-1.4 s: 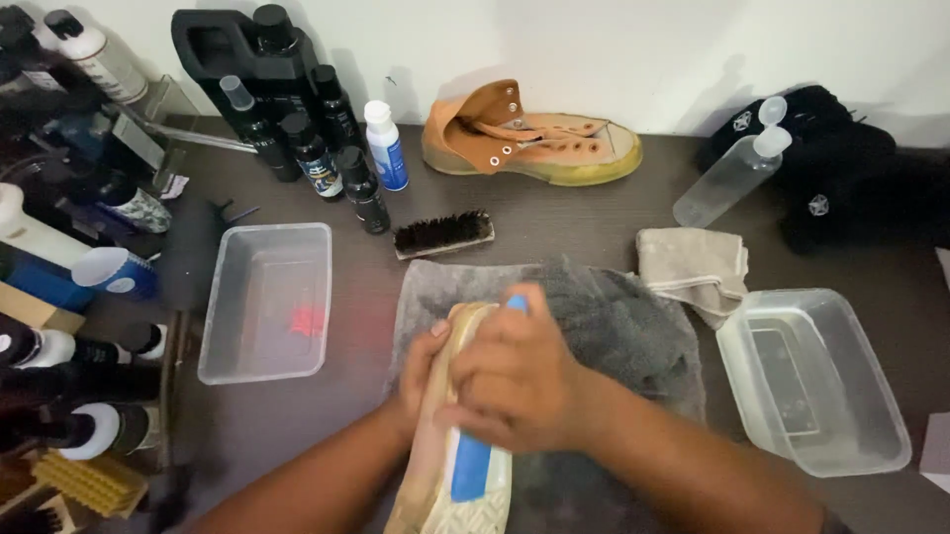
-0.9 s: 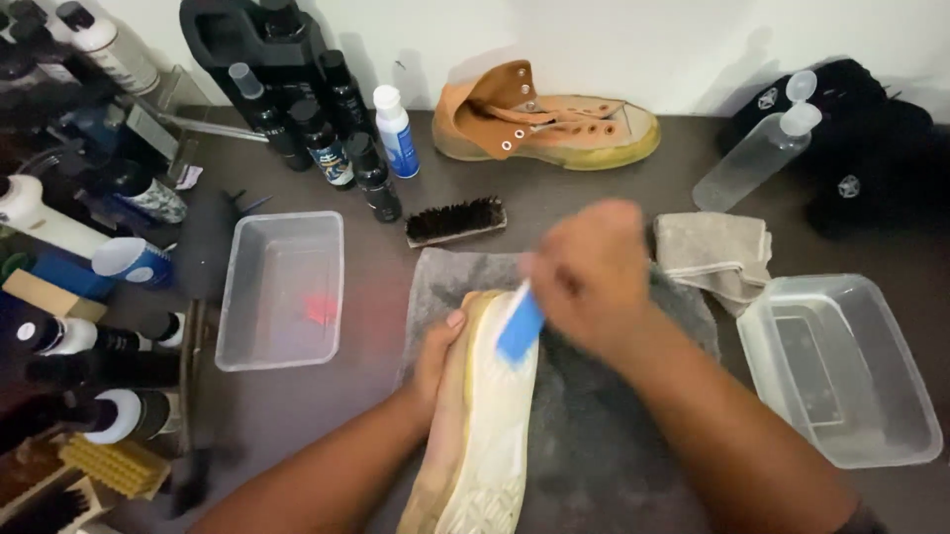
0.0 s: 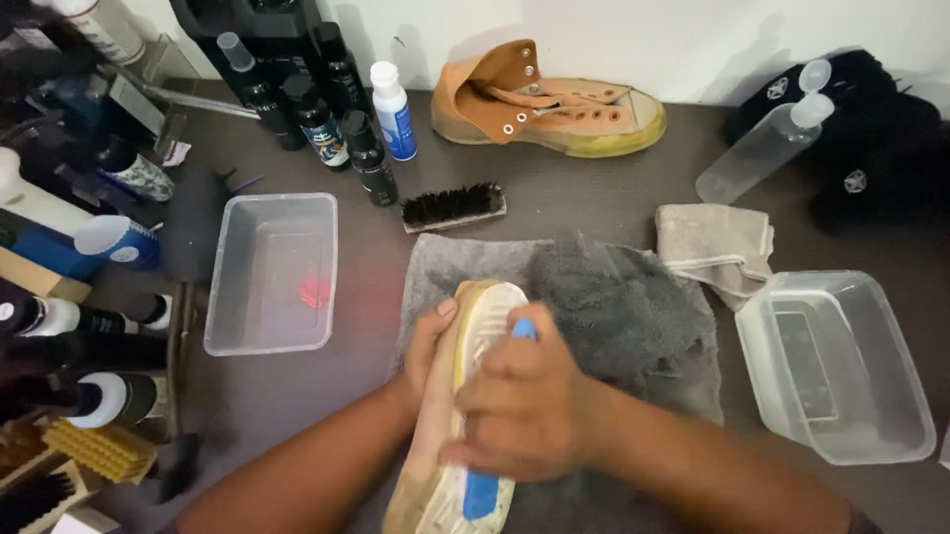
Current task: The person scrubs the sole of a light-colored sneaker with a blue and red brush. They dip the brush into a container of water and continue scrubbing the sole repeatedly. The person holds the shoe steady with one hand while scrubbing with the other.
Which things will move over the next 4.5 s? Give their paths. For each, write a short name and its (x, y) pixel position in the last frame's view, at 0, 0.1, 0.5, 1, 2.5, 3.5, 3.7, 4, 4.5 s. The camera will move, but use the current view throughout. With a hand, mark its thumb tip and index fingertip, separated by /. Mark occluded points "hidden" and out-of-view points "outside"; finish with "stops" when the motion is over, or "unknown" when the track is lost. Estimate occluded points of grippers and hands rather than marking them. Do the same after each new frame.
blue scrub brush with white bristles: (493, 433) (515, 391) (526, 342) (499, 401) (488, 442) (513, 422) (539, 345) (526, 374) (505, 394)
left hand: (457, 297)/(495, 313) (459, 304)/(503, 308) (463, 305)/(504, 305) (458, 304)/(496, 319) (455, 301)/(501, 317) (444, 293)/(485, 316) (444, 286)/(472, 301) (439, 287)/(481, 297) (436, 293)/(464, 303)
right hand: (446, 433)/(501, 423) (483, 359)/(529, 363) (512, 312)/(533, 324) (481, 368)/(497, 397) (450, 432)/(497, 424) (491, 402)/(513, 401) (528, 324)/(550, 331) (509, 352)/(533, 357) (492, 374)/(512, 383)

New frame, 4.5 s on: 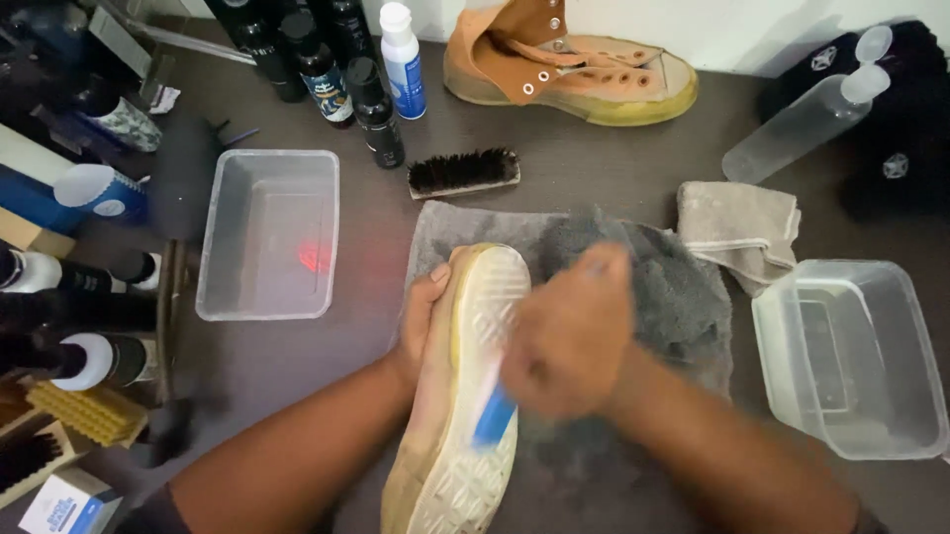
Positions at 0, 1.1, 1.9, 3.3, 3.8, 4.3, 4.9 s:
blue scrub brush with white bristles: (518, 377) (483, 438) (506, 410) (502, 413) (527, 347) (476, 433) (544, 333)
left hand: (444, 264)/(474, 276) (428, 256)/(471, 269) (429, 260)/(485, 255) (428, 246)/(471, 256) (425, 249)/(471, 259) (428, 268)/(454, 287) (439, 272)/(455, 292)
right hand: (505, 356)/(525, 365) (475, 382)/(502, 395) (494, 356)/(514, 370) (493, 356)/(513, 368) (518, 309)/(534, 329) (471, 368)/(507, 386) (556, 267)/(564, 289)

